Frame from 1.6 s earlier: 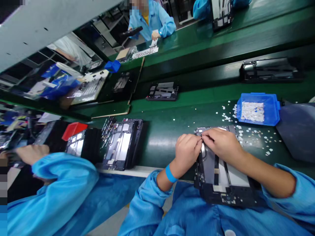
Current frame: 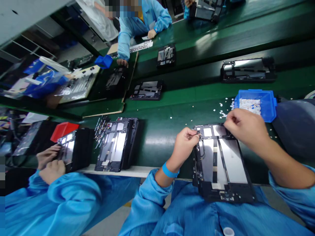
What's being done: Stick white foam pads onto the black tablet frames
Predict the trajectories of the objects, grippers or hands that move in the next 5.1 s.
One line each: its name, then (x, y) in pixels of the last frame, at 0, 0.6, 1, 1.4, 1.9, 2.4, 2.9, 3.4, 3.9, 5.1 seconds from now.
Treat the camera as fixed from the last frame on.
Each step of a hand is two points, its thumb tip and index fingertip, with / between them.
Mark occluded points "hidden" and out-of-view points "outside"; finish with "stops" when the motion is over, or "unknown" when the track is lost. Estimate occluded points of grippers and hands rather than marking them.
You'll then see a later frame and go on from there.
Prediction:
small wired component: (198, 133) (201, 134) (199, 133) (201, 127) (200, 127) (199, 127) (204, 127) hidden hidden hidden
left hand: (199, 136)/(195, 137) (199, 138)/(199, 137) (200, 136)/(198, 136) (188, 135)/(191, 131) (193, 135)/(197, 129) (192, 135)/(196, 129) (194, 135)/(197, 132) (189, 136)/(197, 130) (189, 139)/(196, 133) (195, 134)/(195, 136)
right hand: (229, 121)/(228, 123) (204, 134)/(204, 138) (250, 113)/(252, 118) (203, 125)/(207, 131) (204, 126)/(207, 132) (203, 126)/(207, 132) (208, 136)/(201, 134) (210, 137)/(197, 131) outside (217, 135)/(211, 135)

